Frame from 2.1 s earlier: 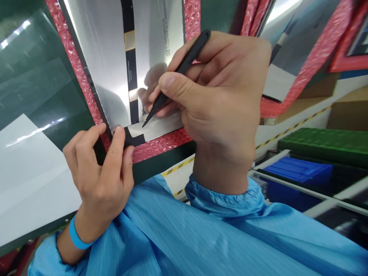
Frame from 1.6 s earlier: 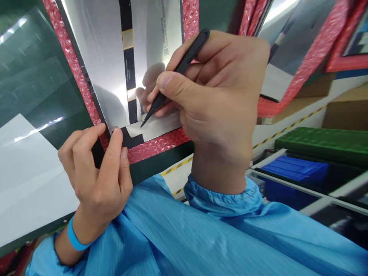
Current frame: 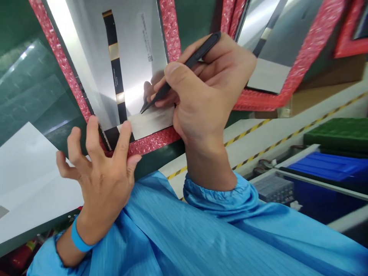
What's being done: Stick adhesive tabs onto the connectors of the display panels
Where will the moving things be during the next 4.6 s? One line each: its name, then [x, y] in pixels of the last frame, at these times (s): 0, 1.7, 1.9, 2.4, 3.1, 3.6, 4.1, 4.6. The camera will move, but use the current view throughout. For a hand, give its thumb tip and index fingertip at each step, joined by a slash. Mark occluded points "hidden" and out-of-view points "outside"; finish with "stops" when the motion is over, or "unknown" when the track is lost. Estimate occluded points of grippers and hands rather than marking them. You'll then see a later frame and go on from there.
black tweezers: [181, 71] [128, 115] [28, 145] outside outside outside [313, 94] [315, 59]
display panel on red bubble wrap: [118, 65] outside outside outside stops
yellow adhesive tab: hidden outside outside outside outside outside [253, 92] [256, 51]
left hand: [135, 155]/[130, 126] outside outside [9, 171]/outside [2, 175]/[1, 153] outside [203, 57]/[183, 79] [195, 76]/[176, 73]
right hand: [160, 63]/[176, 72] [115, 115]/[128, 108] outside/[35, 132] outside outside unknown

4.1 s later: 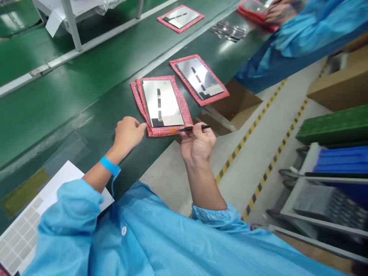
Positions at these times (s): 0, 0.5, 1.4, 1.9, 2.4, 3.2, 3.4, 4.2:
black tweezers: [193, 128] [192, 116] [182, 117] [144, 140] [124, 145] [130, 142] [129, 143] [132, 140]
display panel on red bubble wrap: [162, 102] [162, 102] [157, 104] [117, 131] [112, 137] [119, 139] stops
display panel on red bubble wrap: [137, 98] [137, 98] [136, 99] [131, 108] [125, 120] hidden hidden hidden
yellow adhesive tab: [174, 131] [169, 117] [159, 120] [126, 152] [116, 165] [120, 161] [120, 160] [123, 162]
left hand: [144, 125]/[141, 132] [150, 129]/[143, 129] [146, 128]/[139, 123] [106, 170]/[107, 175] [113, 179]/[112, 183] [117, 174]/[113, 180] [117, 173]/[113, 181] [129, 178]/[124, 160]
right hand: [196, 118]/[198, 126] [194, 109]/[196, 115] [184, 109]/[185, 116] [143, 136]/[146, 137] [114, 146]/[124, 143] [121, 142]/[129, 144] [121, 142]/[129, 144] [125, 138]/[132, 142]

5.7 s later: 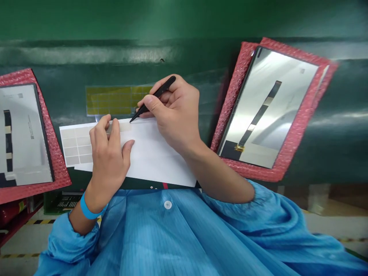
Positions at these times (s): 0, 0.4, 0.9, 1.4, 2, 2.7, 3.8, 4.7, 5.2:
black tweezers: [153, 98] [149, 101] outside outside [351, 114] [352, 114] [348, 124] outside [295, 132]
display panel on red bubble wrap: [270, 109] [270, 109] [270, 109] [270, 109] [270, 109] [270, 109] [270, 109] [303, 96] [34, 125]
grey adhesive tab: [125, 126] [124, 127] [292, 118] [297, 131] [272, 134] [275, 133] [245, 137] [247, 132] [247, 132]
left hand: [131, 141]/[120, 120] [131, 139]/[120, 119] [153, 132]/[150, 108] [229, 143]/[250, 128] [228, 146]/[250, 129] [226, 147]/[252, 132] [228, 158]/[245, 134] [270, 100]/[244, 106] [21, 146]/[22, 127]
right hand: [139, 96]/[152, 96] [134, 96]/[147, 97] outside outside [326, 103]/[338, 113] [323, 105]/[337, 112] [344, 108]/[348, 119] outside unknown

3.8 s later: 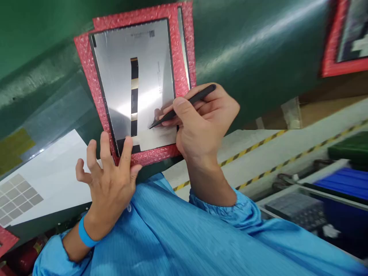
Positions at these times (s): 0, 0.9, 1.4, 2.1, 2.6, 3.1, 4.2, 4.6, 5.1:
black tweezers: [183, 107] [210, 104] [167, 120] [128, 134] [181, 72] [210, 83] outside hidden hidden
display panel on red bubble wrap: [137, 88] [135, 99] outside outside stops
display panel on red bubble wrap: [184, 50] [184, 50] [184, 50] [151, 82] outside outside [254, 34] stops
display panel on red bubble wrap: hidden outside outside outside outside outside [212, 37] [213, 61] [213, 61]
grey adhesive tab: [136, 140] outside stops
left hand: [134, 163]/[130, 141] [118, 114]/[118, 116] outside outside outside unknown
right hand: [173, 95]/[182, 102] [214, 68]/[210, 90] unknown

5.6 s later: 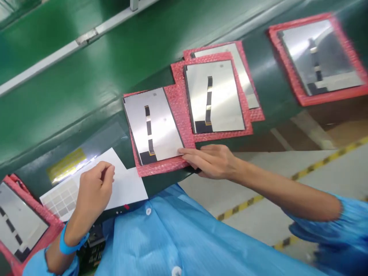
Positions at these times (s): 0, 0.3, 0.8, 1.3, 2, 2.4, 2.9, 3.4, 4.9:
black tweezers: hidden [205, 203] [90, 198] [92, 147] [93, 145] [96, 144] [179, 141] [178, 133] [189, 128]
display panel on red bubble wrap: [160, 88] [152, 132] stops
yellow adhesive tab: hidden hidden hidden [93, 160] [93, 160] [93, 161] [162, 157] [160, 152] [160, 152]
left hand: [113, 167]/[115, 175] [161, 200]/[161, 188] [100, 200]/[103, 199] [91, 167]/[87, 157] [92, 168]/[89, 157] [91, 166]/[87, 156] [129, 173]/[130, 163] [150, 163]/[151, 153] [157, 165]/[162, 151]

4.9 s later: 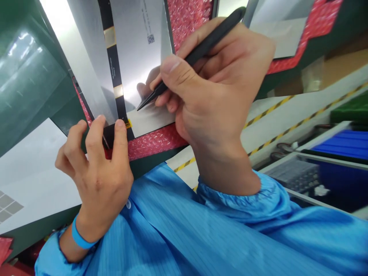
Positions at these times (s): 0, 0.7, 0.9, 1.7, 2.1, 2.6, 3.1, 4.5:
black tweezers: [191, 58] [163, 84] [65, 129] outside outside outside outside [138, 67]
yellow adhesive tab: [127, 124] [125, 140] [125, 140] [125, 140] [125, 140] [125, 140] [125, 140] hidden
grey adhesive tab: [28, 185] [28, 185] [28, 185] [28, 185] [28, 185] [28, 185] [19, 196] [126, 131]
left hand: [123, 148]/[129, 123] [72, 182]/[60, 162] [13, 207]/outside [39, 199]/[4, 194] [42, 198]/[6, 193] [42, 198]/[6, 193] [40, 197]/[3, 193] [114, 152]/[111, 133]
right hand: [150, 55]/[171, 76] [142, 72]/[168, 82] [36, 132]/[60, 134] outside outside outside outside [98, 81]/[140, 78]

